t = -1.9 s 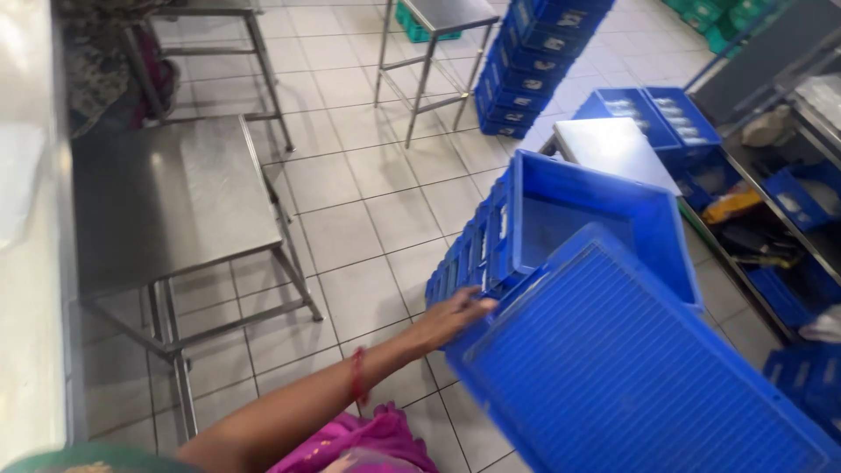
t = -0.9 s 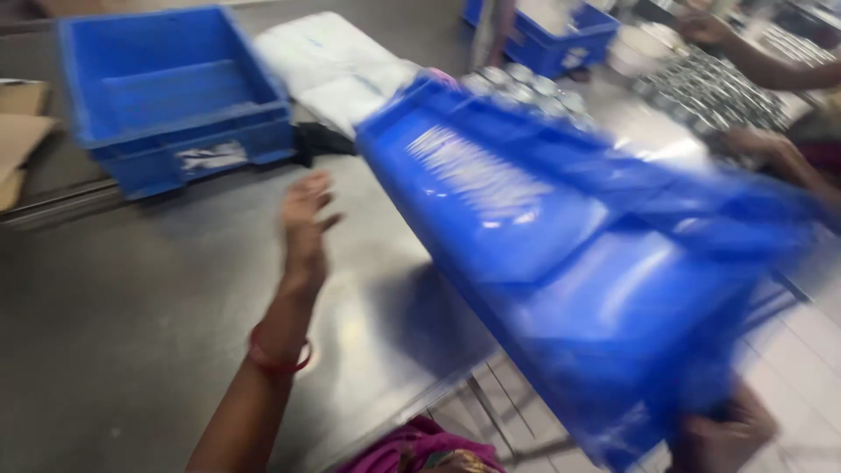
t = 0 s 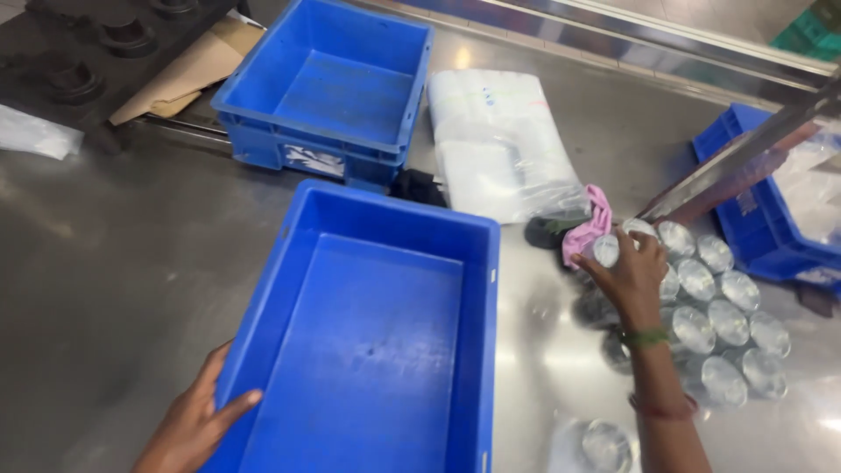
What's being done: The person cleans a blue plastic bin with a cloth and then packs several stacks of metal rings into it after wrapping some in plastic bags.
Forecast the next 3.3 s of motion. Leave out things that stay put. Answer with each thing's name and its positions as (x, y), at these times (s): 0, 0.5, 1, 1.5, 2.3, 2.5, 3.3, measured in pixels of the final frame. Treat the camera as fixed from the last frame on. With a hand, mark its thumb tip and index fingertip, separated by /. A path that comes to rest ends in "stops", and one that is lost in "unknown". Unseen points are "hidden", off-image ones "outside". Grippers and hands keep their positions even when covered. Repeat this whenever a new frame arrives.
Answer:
blue plastic bin: (368, 342) (364, 339) (361, 367) (383, 326) (352, 377) (349, 369) (378, 335)
green, black and pink cloth bundle: (572, 229) (589, 223) (496, 317) (351, 377) (435, 418) outside (634, 169)
left hand: (263, 388)/(244, 339) (256, 410)/(233, 368) (280, 402)/(260, 351) (301, 396)/(273, 349) (262, 428)/(255, 359) (253, 423)/(255, 356) (261, 383)/(239, 345)
right hand: (573, 261)/(609, 235) (603, 217)/(618, 217) (517, 270)/(510, 250) (309, 352)/(307, 307) (429, 401)/(457, 406) outside (711, 124)/(680, 127)

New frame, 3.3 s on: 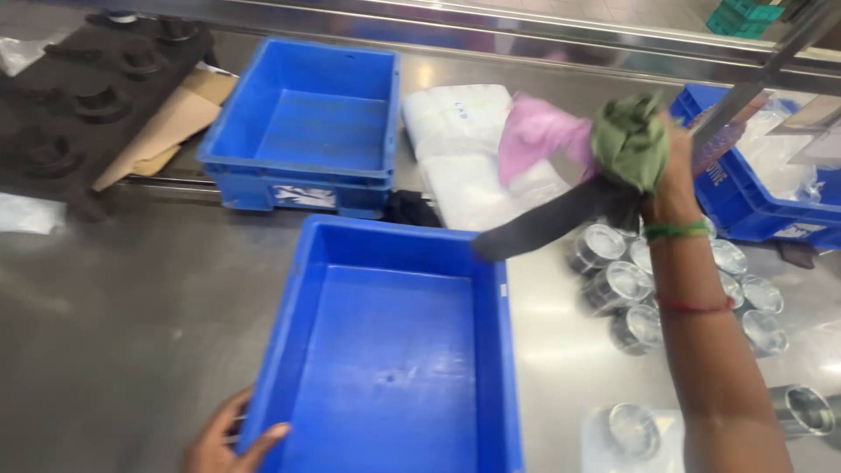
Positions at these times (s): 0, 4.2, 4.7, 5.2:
blue plastic bin: (390, 355) (371, 353) stops
green, black and pink cloth bundle: (598, 158) (578, 188) stops
wrapped metal ring stack: (715, 337) (715, 337) (715, 337) (734, 353)
left hand: (284, 424)/(255, 391) outside (781, 385)/(783, 350) (731, 371)/(740, 331)

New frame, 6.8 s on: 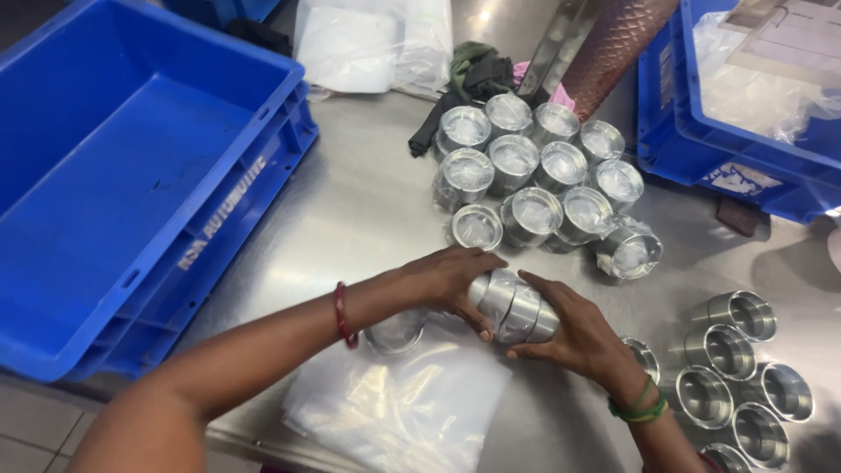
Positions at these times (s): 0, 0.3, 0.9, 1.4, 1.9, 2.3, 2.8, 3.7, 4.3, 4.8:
wrapped metal ring stack: (495, 297) (462, 262) outside (151, 297) (100, 291) stops
wrapped metal ring stack: (531, 317) (492, 278) outside (217, 307) (184, 317) stops
wrapped metal ring stack: (464, 177) (464, 177) (464, 177) (464, 177) (464, 177) (432, 176) (402, 186) (429, 299) (6, 206) (43, 253)
wrapped metal ring stack: (531, 217) (531, 217) (531, 217) (531, 217) (492, 228) (480, 286) (478, 331) (457, 315) (27, 216) (91, 261)
left hand: (482, 342)/(503, 265) (435, 283)/(462, 223) outside/(19, 170) (183, 312)/(235, 271) (219, 197)/(244, 184) (444, 206)/(458, 201) (418, 212)/(424, 204) (393, 322)/(436, 277) outside (18, 271)/(31, 242)
right hand: (512, 363)/(522, 274) (475, 309)/(491, 231) (2, 259)/(18, 160) (199, 260)/(244, 266) (472, 255)/(474, 192) (476, 298)/(477, 255) (470, 338)/(447, 284) (432, 354)/(453, 279) outside/(7, 166) (48, 297)/(101, 237)

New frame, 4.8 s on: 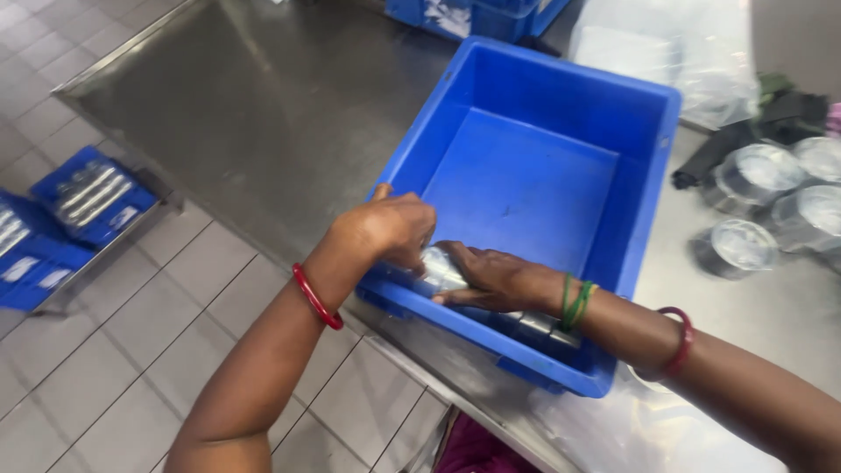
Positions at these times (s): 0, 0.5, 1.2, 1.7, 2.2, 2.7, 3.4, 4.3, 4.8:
wrapped metal ring stack: (427, 263) (398, 272) stops
wrapped metal ring stack: (451, 273) (452, 295) stops
wrapped metal ring stack: outside outside outside (834, 327) (725, 314) (706, 318) (831, 429) (549, 252) (540, 276)
wrapped metal ring stack: outside outside outside outside outside outside outside (583, 259) (575, 294)
left hand: (413, 276)/(413, 251) (398, 271)/(389, 262) outside outside (747, 323)/(763, 318) (712, 322)/(735, 320) (775, 462)/(837, 391) (523, 283)/(580, 215) (549, 309)/(567, 269)
right hand: (436, 303)/(443, 249) (658, 219)/(656, 186) outside outside outside outside outside (557, 302)/(581, 219) (764, 168)/(770, 159)

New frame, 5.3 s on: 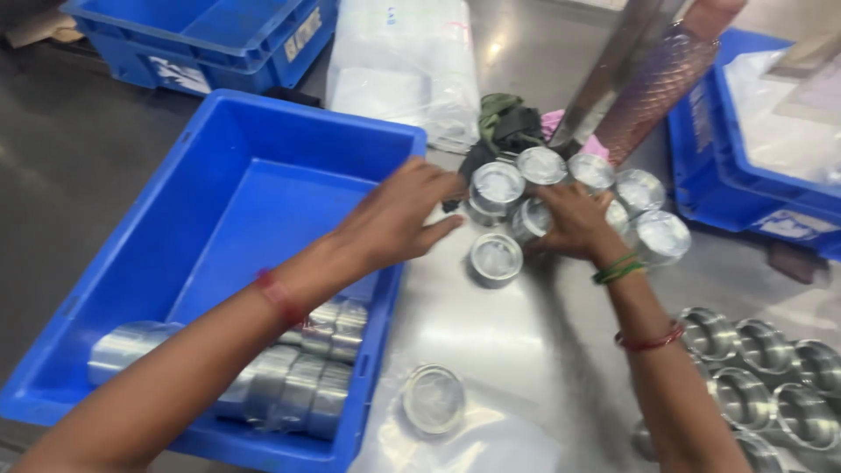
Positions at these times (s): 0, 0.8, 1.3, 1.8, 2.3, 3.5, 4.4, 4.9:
wrapped metal ring stack: (494, 192) (545, 274) (605, 426) (457, 317) (221, 276) (204, 295) stops
wrapped metal ring stack: (535, 219) (613, 392) (635, 459) (483, 342) (248, 286) (268, 311) stops
wrapped metal ring stack: (617, 238) (617, 238) (617, 238) (617, 238) (617, 238) (627, 233) (594, 314) (574, 360)
wrapped metal ring stack: (658, 238) (658, 238) (658, 238) (658, 238) hidden (649, 263) (638, 331) (600, 378)
left hand: (460, 225)/(458, 196) (551, 292)/(554, 237) (563, 451)/(623, 403) (417, 326)/(456, 258) (179, 302)/(217, 250) (629, 266)/(640, 252) (565, 330)/(598, 276) (536, 381)/(570, 338)
right hand: (529, 253)/(527, 197) (599, 417)/(604, 369) outside/(649, 405) (435, 372)/(478, 284) (223, 329)/(243, 238) (617, 276)/(669, 218) (625, 345)/(627, 308) (579, 422)/(600, 342)

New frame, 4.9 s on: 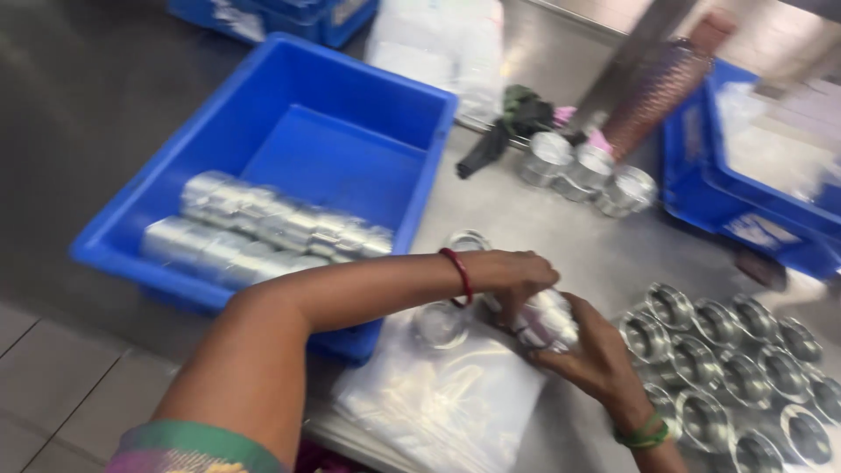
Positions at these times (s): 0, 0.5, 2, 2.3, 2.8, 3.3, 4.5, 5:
wrapped metal ring stack: (536, 311) (382, 165) (375, 200) stops
wrapped metal ring stack: (556, 326) (394, 177) (412, 219) stops
wrapped metal ring stack: (544, 158) (544, 158) (559, 173) (564, 179) (552, 192) (540, 223) (558, 295) (459, 158)
wrapped metal ring stack: (583, 172) (583, 172) (574, 208) (591, 216) (577, 220) (582, 232) (579, 306) (478, 168)
left hand: (501, 325)/(535, 293) (341, 200)/(385, 123) (553, 195)/(566, 154) (568, 202)/(582, 151) (554, 214)/(566, 184) (537, 248)/(553, 213) (532, 322)/(557, 273) (457, 140)/(482, 115)
right hand: (534, 359)/(560, 295) (383, 210)/(400, 128) (561, 236)/(575, 205) (568, 240)/(587, 217) (556, 251)/(583, 208) (557, 255)/(577, 203) (556, 332)/(582, 266) (443, 194)/(487, 121)

